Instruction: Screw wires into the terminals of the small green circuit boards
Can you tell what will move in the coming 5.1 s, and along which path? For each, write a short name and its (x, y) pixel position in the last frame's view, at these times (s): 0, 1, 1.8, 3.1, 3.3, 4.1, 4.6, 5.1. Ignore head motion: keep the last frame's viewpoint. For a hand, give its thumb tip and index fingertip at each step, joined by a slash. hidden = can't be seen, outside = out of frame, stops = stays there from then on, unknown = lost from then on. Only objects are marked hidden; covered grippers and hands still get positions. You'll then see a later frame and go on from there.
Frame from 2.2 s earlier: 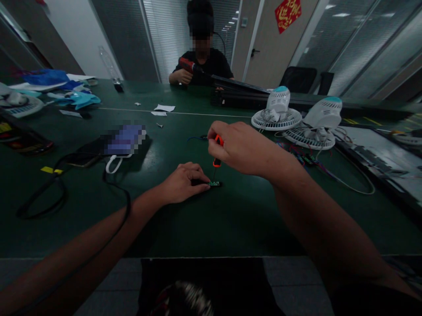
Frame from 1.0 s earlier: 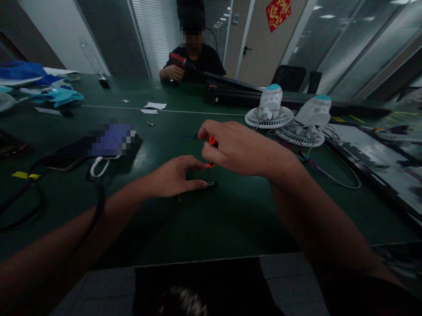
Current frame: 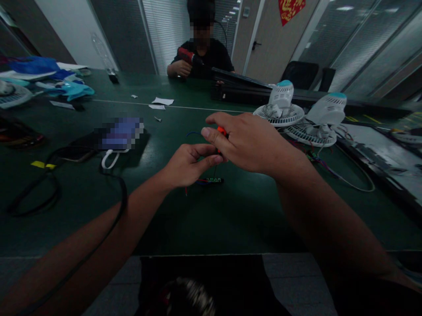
left hand: (227, 160)/(227, 160) (227, 162)/(226, 158) (210, 186)/(207, 182) stops
right hand: (206, 132)/(208, 128) (206, 128)/(224, 131) (208, 129)/(220, 132) (212, 135)/(223, 138) (210, 131)/(222, 138) (210, 135)/(215, 138) (213, 139)/(214, 137) (215, 141)/(215, 138)

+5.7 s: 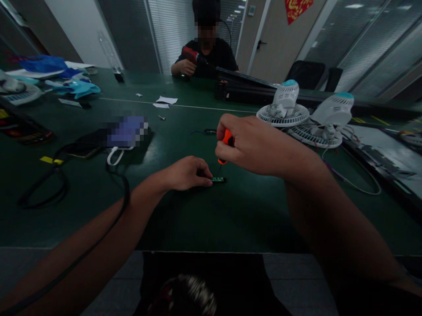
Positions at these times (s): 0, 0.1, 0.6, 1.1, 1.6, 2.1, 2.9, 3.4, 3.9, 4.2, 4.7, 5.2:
left hand: (212, 184)/(209, 182) (212, 185)/(209, 182) (211, 185)/(210, 182) (225, 168)/(228, 165) (226, 170)/(228, 171) (224, 168)/(224, 171) (210, 184)/(210, 181) stops
right hand: (220, 145)/(218, 143) (220, 145)/(218, 143) (222, 148)/(217, 142) (219, 148)/(217, 142) (216, 143)/(214, 139) (212, 137)/(216, 139) (210, 135)/(217, 139) (217, 138)/(217, 135) (201, 134)/(219, 141) (211, 134)/(218, 140) (217, 136)/(218, 137) (218, 138)/(217, 136)

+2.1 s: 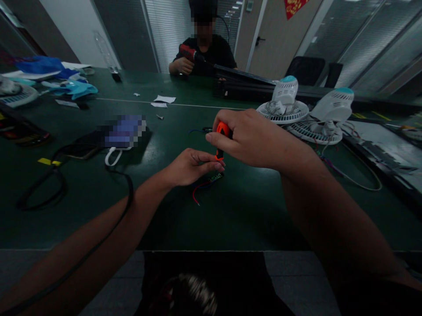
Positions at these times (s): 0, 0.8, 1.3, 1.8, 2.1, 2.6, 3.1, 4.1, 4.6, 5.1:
left hand: (223, 167)/(223, 170) (210, 183)/(210, 179) stops
right hand: (210, 135)/(215, 137) (207, 134)/(216, 138) (215, 136)/(215, 133) (198, 133)/(218, 140) (209, 132)/(217, 138) (215, 134)/(216, 136) (216, 136)/(215, 134) (214, 133)/(216, 133) (215, 137)/(214, 129) (216, 137)/(218, 135)

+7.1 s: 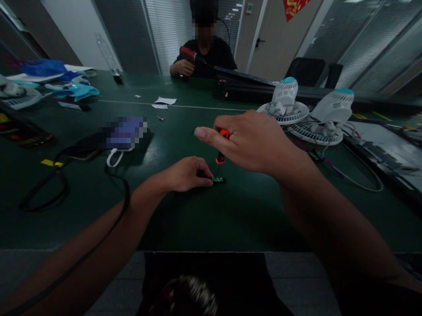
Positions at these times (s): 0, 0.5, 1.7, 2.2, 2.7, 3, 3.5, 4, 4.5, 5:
right hand: (197, 130)/(217, 142) (215, 135)/(214, 137) (196, 133)/(217, 144) (217, 136)/(212, 135) (217, 139)/(213, 135) (198, 135)/(214, 141) (213, 134)/(210, 135) (216, 138)/(210, 135) (199, 133)/(211, 141) (211, 138)/(208, 136)

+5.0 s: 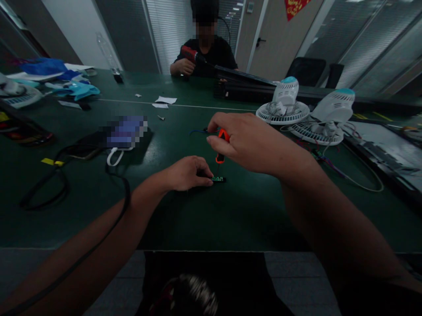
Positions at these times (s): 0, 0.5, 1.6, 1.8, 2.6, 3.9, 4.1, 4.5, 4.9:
right hand: (212, 138)/(209, 135) (213, 140)/(209, 136) (212, 142)/(219, 134) (214, 139)/(218, 138) (207, 128)/(216, 134) (222, 131)/(222, 126) (216, 131)/(215, 126) (208, 122)/(215, 124) (211, 125)/(215, 125)

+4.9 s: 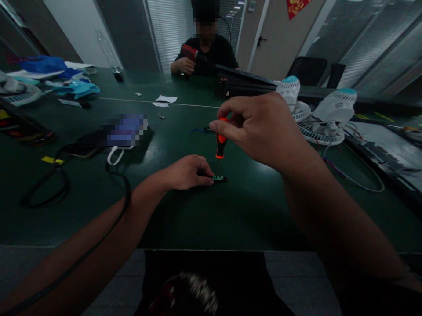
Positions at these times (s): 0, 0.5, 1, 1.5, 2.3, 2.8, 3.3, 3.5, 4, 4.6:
left hand: (212, 182)/(212, 180) (212, 182)/(212, 180) (212, 183)/(211, 181) (212, 183)/(211, 181) (216, 171)/(220, 163) (226, 164)/(230, 157) (229, 157)/(229, 155) (228, 157)/(229, 158) (212, 183)/(211, 178) (213, 183)/(211, 181)
right hand: (212, 124)/(216, 124) (218, 126)/(213, 128) (225, 128)/(215, 128) (221, 129)/(220, 128) (226, 130)/(219, 130) (226, 132)/(220, 132) (226, 131)/(219, 131) (211, 128)/(221, 124) (212, 128)/(226, 136) (216, 132)/(222, 138)

